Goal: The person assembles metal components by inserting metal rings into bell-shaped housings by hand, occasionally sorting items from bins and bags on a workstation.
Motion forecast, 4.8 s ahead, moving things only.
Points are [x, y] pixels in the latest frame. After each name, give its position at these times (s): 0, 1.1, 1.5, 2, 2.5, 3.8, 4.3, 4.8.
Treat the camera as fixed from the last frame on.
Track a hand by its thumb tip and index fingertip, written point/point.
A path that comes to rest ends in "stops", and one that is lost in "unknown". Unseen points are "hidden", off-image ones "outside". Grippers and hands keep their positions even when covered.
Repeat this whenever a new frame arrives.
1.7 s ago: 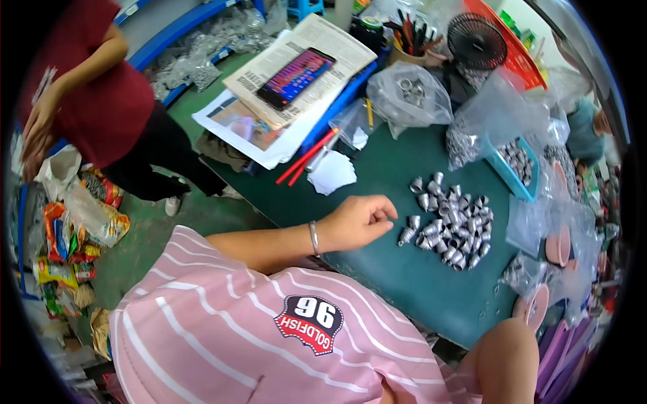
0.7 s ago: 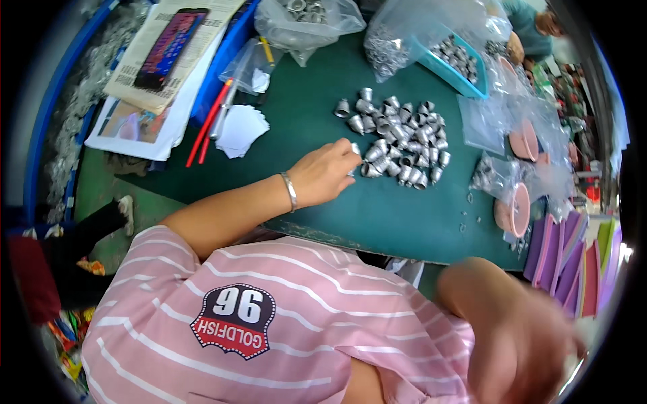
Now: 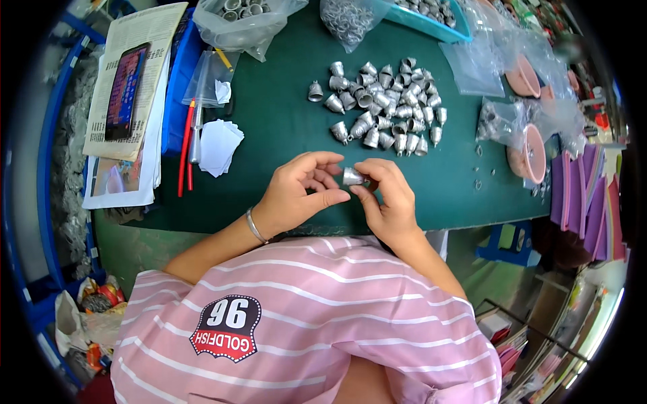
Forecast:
silver metal bell: [354, 177] [373, 201] [371, 194] [418, 62] hidden hidden hidden hidden
silver metal bell: hidden hidden hidden hidden hidden [437, 109] [422, 141] [406, 159]
left hand: [337, 189]/[340, 163] [352, 214]/[360, 185] [353, 207]/[359, 182] [321, 178]/[322, 161] [338, 78]/[333, 57] [405, 106]/[408, 96] [383, 122]/[397, 104] [397, 170]/[408, 145]
right hand: [357, 187]/[361, 168] [366, 211]/[376, 193] [367, 205]/[372, 187] [417, 70]/[414, 65] [342, 116]/[354, 83] [443, 105]/[444, 103] [427, 145]/[425, 138] [412, 170]/[413, 154]

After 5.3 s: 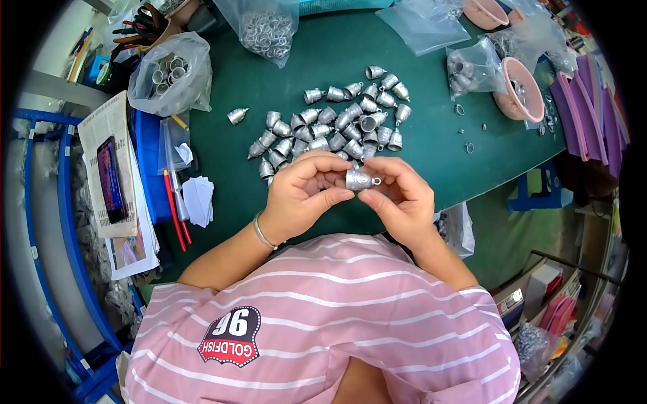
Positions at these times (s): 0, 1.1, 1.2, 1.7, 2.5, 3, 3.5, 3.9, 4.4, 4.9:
silver metal bell: [359, 180] [351, 196] [352, 198] [358, 184] [367, 193] [371, 195] [383, 189] [378, 200] [391, 204] hidden
silver metal bell: [238, 116] [238, 116] [238, 116] [267, 140] [320, 184] [336, 188] [332, 189] [334, 189] [378, 209] hidden
left hand: [347, 194]/[348, 165] [344, 208]/[336, 173] [342, 208]/[335, 175] [247, 119]/[252, 103] [310, 162]/[324, 166] [333, 202]/[334, 175] [332, 206]/[331, 180] [334, 207]/[334, 179] [335, 211]/[331, 185] [252, 158]/[251, 138]
right hand: [363, 190]/[366, 167] [357, 199]/[357, 182] [356, 201]/[355, 183] [361, 198]/[362, 179] [341, 196]/[340, 170] [347, 199]/[348, 178] [360, 184]/[350, 175] [352, 201]/[351, 182] [366, 214]/[368, 194] [467, 232]/[473, 235]

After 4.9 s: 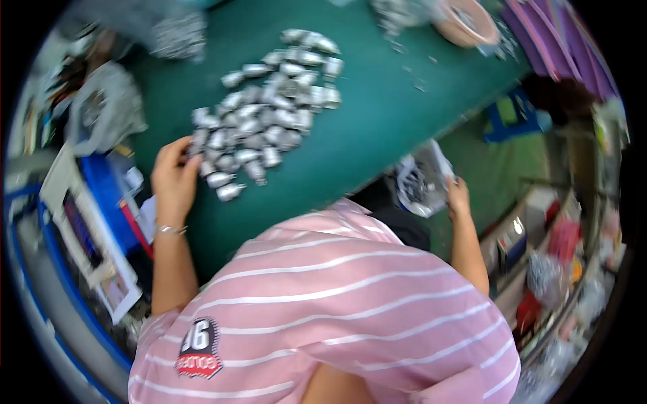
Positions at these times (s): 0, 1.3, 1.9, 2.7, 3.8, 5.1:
silver metal bell: hidden [262, 165] [267, 171] [299, 163] hidden [442, 171]
silver metal bell: hidden [164, 155] [164, 155] [232, 154] [259, 171] [439, 156]
left hand: [197, 159]/[190, 139] [256, 182]/[252, 155] [265, 189]/[251, 160] [225, 158]/[234, 156] [242, 165]/[259, 163] [194, 130]/[188, 115]
right hand: [445, 176]/[453, 177] [274, 174]/[264, 152] [278, 176]/[267, 156] [269, 176]/[263, 145] [272, 171]/[270, 165] [454, 142]/[448, 141]

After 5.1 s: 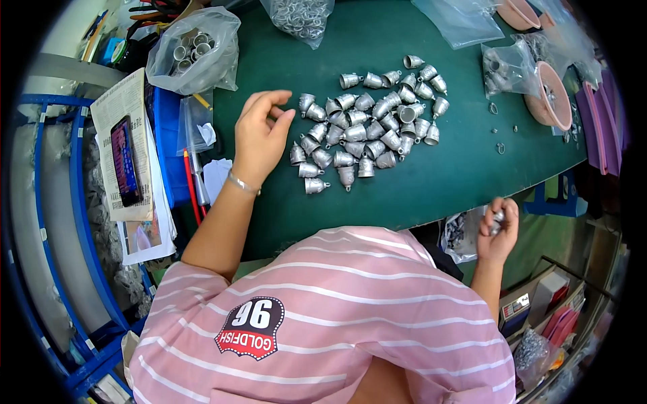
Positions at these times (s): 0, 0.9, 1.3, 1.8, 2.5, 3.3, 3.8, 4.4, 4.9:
silver metal bell: [306, 102] [331, 135] [369, 153] [375, 162] [373, 169] [475, 194] [468, 205] [496, 238] hidden
silver metal bell: hidden hidden hidden [313, 130] [313, 130] [313, 130] [309, 124] [370, 165] [391, 197]
left hand: [289, 114]/[288, 97] [322, 144]/[323, 121] [339, 157]/[342, 147] [356, 169]/[358, 149] [357, 179]/[356, 152] [300, 125]/[301, 112] [297, 127]/[290, 122] [345, 175]/[347, 146] [375, 207]/[379, 179]
right hand: [511, 206]/[506, 204] [390, 159]/[389, 140] [370, 165]/[370, 144] [375, 176]/[380, 152] [376, 181]/[380, 160] [464, 198]/[473, 184] [459, 207]/[468, 192] [489, 229]/[495, 224] [386, 211]/[395, 184]

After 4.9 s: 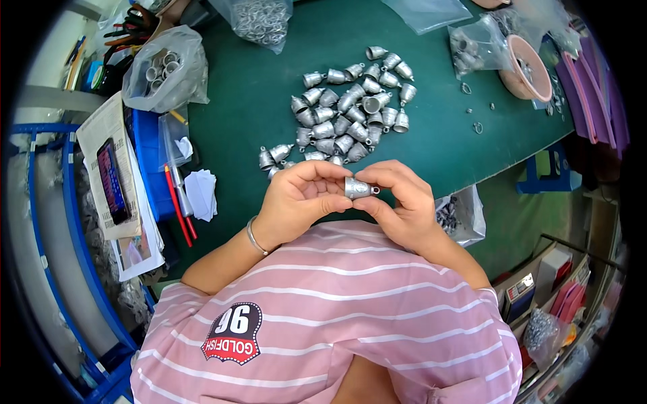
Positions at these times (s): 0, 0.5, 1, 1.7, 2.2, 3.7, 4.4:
silver metal bell: [358, 188] [356, 187] [350, 194] [370, 188] [358, 176] [379, 193] hidden
silver metal bell: [266, 159] [266, 159] [266, 159] [267, 145] [330, 177] [389, 168] hidden
silver metal bell: [281, 151] [281, 151] [281, 151] [281, 151] [281, 151] [286, 149] [330, 171]
left hand: [346, 201]/[349, 172] [346, 203]/[349, 172] [343, 204]/[342, 173] [271, 155]/[266, 137] [309, 174]/[320, 164] [276, 152]/[277, 138] [321, 186]/[315, 150]
right hand: [359, 203]/[364, 176] [361, 196]/[362, 174] [360, 197]/[359, 180] [356, 190]/[351, 180] [336, 185]/[334, 163] [382, 167]/[375, 164] [335, 180]/[333, 163]

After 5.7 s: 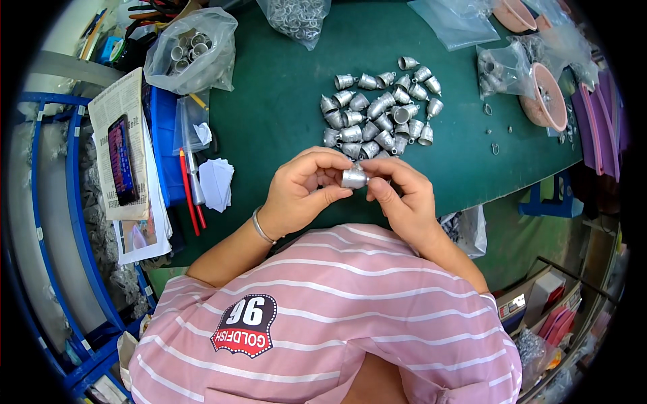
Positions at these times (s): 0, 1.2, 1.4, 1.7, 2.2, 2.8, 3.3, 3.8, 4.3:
silver metal bell: [355, 179] [356, 185] [357, 187] [368, 190] [490, 239] hidden hidden hidden hidden
silver metal bell: [331, 137] [331, 137] [331, 137] [331, 137] [331, 138] [367, 179] [372, 188] [367, 192] [408, 194]
left hand: [347, 192]/[350, 163] [352, 199]/[351, 175] [351, 195]/[350, 175] [346, 186]/[348, 180] [321, 139]/[327, 128] [355, 190]/[360, 162] [359, 200]/[365, 170] [360, 200]/[360, 175] [303, 173]/[304, 155]
right hand: [366, 189]/[367, 171] [363, 199]/[359, 176] [368, 194]/[355, 178] [378, 198]/[365, 181] [506, 231]/[497, 227] [381, 190]/[381, 169] [375, 200]/[380, 173] [374, 199]/[375, 178] [385, 194]/[383, 182]

